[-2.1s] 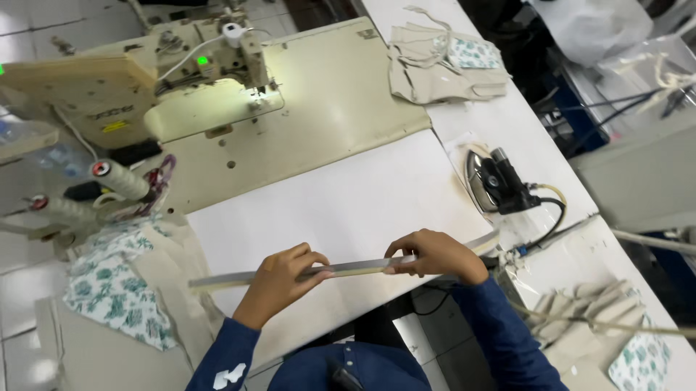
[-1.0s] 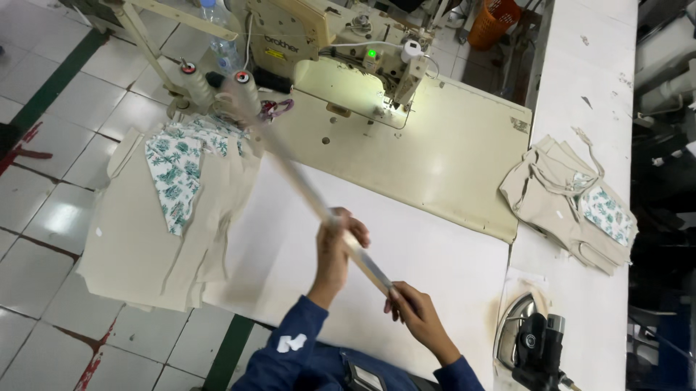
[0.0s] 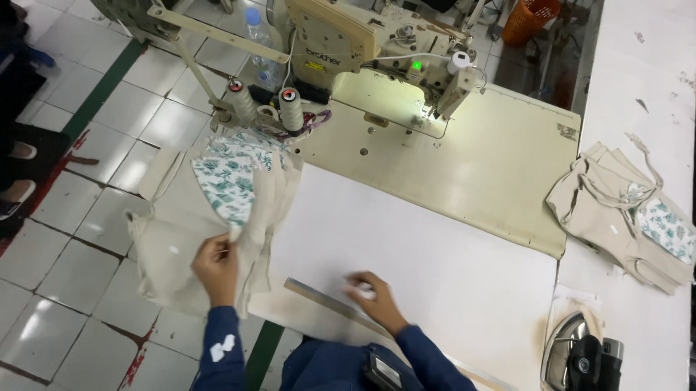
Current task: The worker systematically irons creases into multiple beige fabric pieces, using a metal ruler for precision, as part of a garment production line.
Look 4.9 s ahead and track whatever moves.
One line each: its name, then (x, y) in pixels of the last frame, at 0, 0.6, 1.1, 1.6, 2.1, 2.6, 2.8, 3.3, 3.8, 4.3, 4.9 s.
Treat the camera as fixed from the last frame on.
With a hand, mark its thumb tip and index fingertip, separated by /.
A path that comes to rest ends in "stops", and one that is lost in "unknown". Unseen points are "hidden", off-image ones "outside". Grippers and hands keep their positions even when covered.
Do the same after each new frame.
long metal ruler: (375, 329) (375, 329) (375, 329) (375, 329) (375, 329) (456, 331) (427, 304) (394, 288) (397, 288) stops
black and steel steam iron: (580, 356) (580, 356) (580, 356) (580, 356) (580, 356) (580, 356) (580, 356) (580, 356) (580, 356) (590, 372) (540, 370)
beige shorts piece with floral pockets: (207, 228) (322, 251) (414, 276) (450, 185) (403, 238) stops
left hand: (231, 243)/(231, 236) (244, 291)/(253, 301) (260, 221)/(264, 233) (254, 186)/(244, 186) (286, 271)/(283, 261) (407, 313)/(402, 310) (393, 288)/(382, 277) (440, 337)/(448, 325) (474, 335)/(474, 333) (473, 333)/(475, 335) (462, 330)/(460, 326)
right hand: (345, 290)/(346, 279) (437, 250)/(421, 249) (569, 310)/(542, 312) (608, 282)/(593, 302) (468, 332)/(477, 325) (487, 351)/(485, 344) (464, 326)/(463, 319) (482, 338)/(488, 336) (486, 344)/(489, 337) (615, 340)/(586, 351) (510, 368)/(520, 375)

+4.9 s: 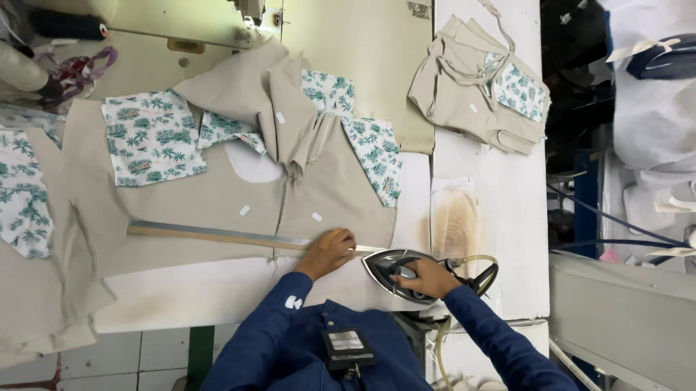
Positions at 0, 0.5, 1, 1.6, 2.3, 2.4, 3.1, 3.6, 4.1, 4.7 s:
long metal ruler: (272, 241) (274, 242) (279, 243) (262, 243) (263, 245) (262, 245) (251, 248) (248, 244) stops
black and steel steam iron: (408, 275) (341, 276) (334, 275) (292, 267) (261, 274) (254, 273) (188, 273) (164, 271) (116, 272) (118, 273)
left hand: (352, 255)/(350, 252) (291, 254)/(282, 252) (274, 251)/(274, 251) (256, 251)/(250, 239) (224, 253)/(217, 252) (221, 253)/(212, 253) (155, 263)/(148, 262) (102, 263)/(102, 267) (66, 276)/(56, 275) (53, 315)/(46, 314)
right hand: (389, 280)/(402, 280) (322, 281)/(334, 277) (322, 276)/(336, 275) (269, 270)/(290, 269) (236, 281)/(260, 277) (223, 277)/(249, 274) (148, 280)/(185, 273) (120, 284)/(162, 277) (64, 296)/(105, 265) (63, 296)/(98, 267)

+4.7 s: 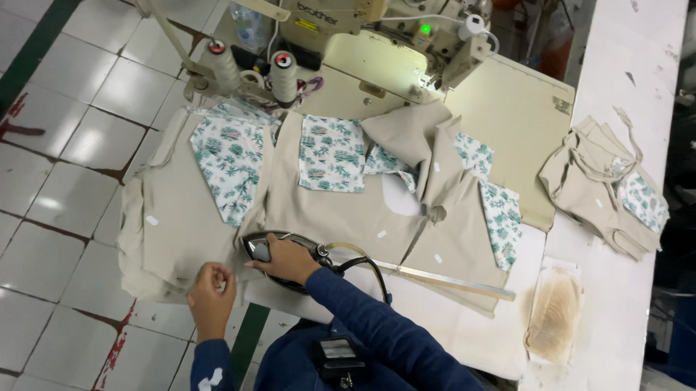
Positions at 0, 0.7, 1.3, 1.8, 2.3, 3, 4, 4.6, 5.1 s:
long metal ruler: (391, 268) (414, 273) (407, 310) (446, 324) stops
black and steel steam iron: (285, 258) (521, 365) (553, 324) stops
beige shorts piece with floral pockets: (405, 218) (405, 218) (405, 218) (390, 211) (389, 205) (408, 211) (441, 243) (411, 255) (393, 217)
left hand: (231, 276)/(229, 275) (393, 269)/(388, 269) (372, 314)/(377, 299) (332, 186)/(337, 181) (326, 132)/(315, 116) (321, 148)/(325, 146) (459, 214)/(449, 184) (296, 244)/(299, 255) (363, 178)/(343, 165)
right hand: (251, 265)/(271, 248) (542, 336)/(538, 360) (543, 269)/(572, 266) (429, 150)/(425, 145) (413, 165)/(412, 162) (492, 157)/(512, 146) (438, 340)/(445, 327) (573, 377)/(579, 390) (522, 211)/(541, 192)

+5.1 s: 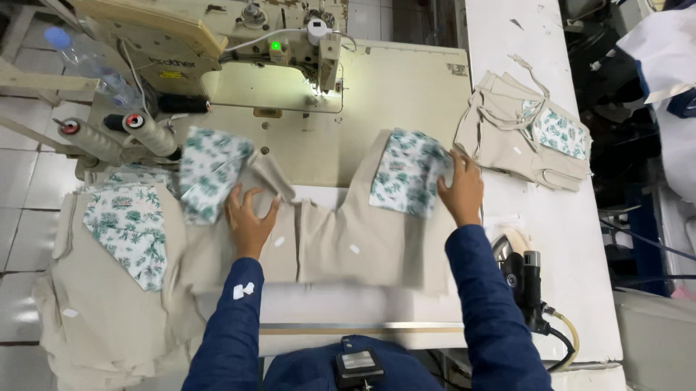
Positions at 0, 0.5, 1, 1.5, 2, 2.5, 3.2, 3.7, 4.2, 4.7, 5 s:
long metal ruler: (364, 327) (364, 327) (364, 327) (330, 351) (345, 311) (366, 295) (382, 291) (379, 293) (366, 298) (349, 300) (338, 304)
black and steel steam iron: (518, 280) (518, 280) (518, 280) (518, 280) (518, 280) (518, 280) (510, 279) (489, 334) (433, 327) (387, 320) (382, 320)
beige shorts piece with floral pockets: (321, 228) (323, 218) (331, 244) stops
left hand: (274, 201)/(251, 194) (202, 256)/(196, 260) (201, 299)/(198, 305) (320, 336)/(323, 326) (323, 296)/(310, 290) (418, 314)/(421, 307) (434, 305)/(438, 306) (437, 305)/(438, 305) (369, 303)/(361, 301) (322, 306)/(318, 302) (322, 300)/(317, 300)
right hand: (441, 183)/(452, 159) (432, 244)/(444, 246) (454, 281)/(465, 287) (385, 328)/(388, 321) (419, 298)/(415, 291) (446, 308)/(445, 300) (528, 251)/(538, 257) (477, 333)/(484, 330) (417, 337)/(432, 330) (362, 329)/(381, 324) (356, 332)/(374, 326)

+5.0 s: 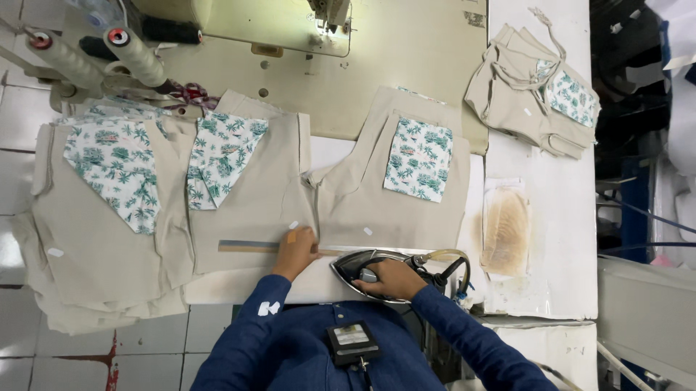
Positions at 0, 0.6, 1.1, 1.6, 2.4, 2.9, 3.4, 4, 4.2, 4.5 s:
long metal ruler: (344, 251) (346, 253) (308, 248) stops
black and steel steam iron: (378, 275) (355, 274) (353, 271) (339, 272) (310, 271) (283, 275) (267, 273) (249, 273) (242, 272) (243, 271)
left hand: (318, 254)/(313, 254) (294, 252)/(293, 247) (280, 271)/(277, 251) (288, 257)/(287, 257) (249, 262)/(241, 263) (229, 260)/(221, 261) (207, 262)/(197, 266) (149, 258)/(162, 255) (116, 296)/(129, 288) (150, 258)/(160, 252)
right hand: (354, 284)/(371, 279) (322, 279)/(340, 274) (322, 279)/(340, 274) (302, 280)/(321, 273) (270, 282)/(291, 273) (238, 285)/(264, 278) (218, 284)/(249, 280) (195, 292)/(224, 278) (185, 288)/(213, 277) (201, 286)/(223, 276)

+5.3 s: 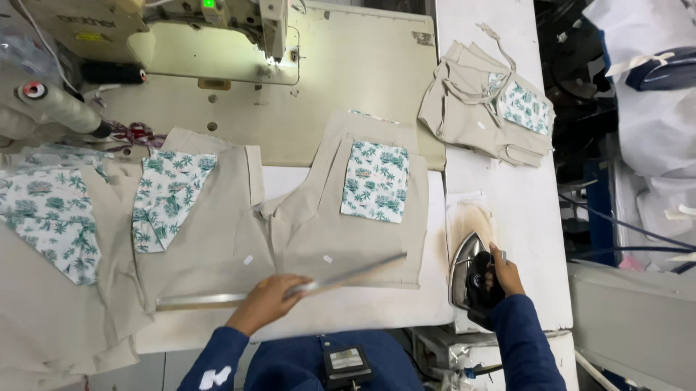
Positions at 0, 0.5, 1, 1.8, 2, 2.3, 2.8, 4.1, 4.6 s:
long metal ruler: (288, 291) (288, 321) stops
black and steel steam iron: (476, 280) (482, 249) (482, 249) (482, 249) (482, 249) (482, 249) (475, 253) (439, 263) (482, 259)
beige shorts piece with floral pockets: (283, 225) (283, 223) (288, 207) (232, 186) (260, 213) (274, 234) (296, 230) (289, 239) (293, 219)
left hand: (306, 292)/(310, 282) (205, 182)/(212, 162) (211, 153)/(206, 137) (222, 190)/(223, 179) (314, 290)/(297, 271) (307, 283)/(303, 279) (241, 263)/(234, 259) (259, 273)/(232, 266) (318, 233)/(284, 208)
right hand: (489, 244)/(486, 267) (392, 163)/(392, 145) (371, 137)/(378, 111) (297, 243)/(300, 224) (302, 301)/(303, 293) (300, 301)/(309, 281) (445, 245)/(465, 240) (427, 238)/(434, 244) (400, 272)/(416, 265)

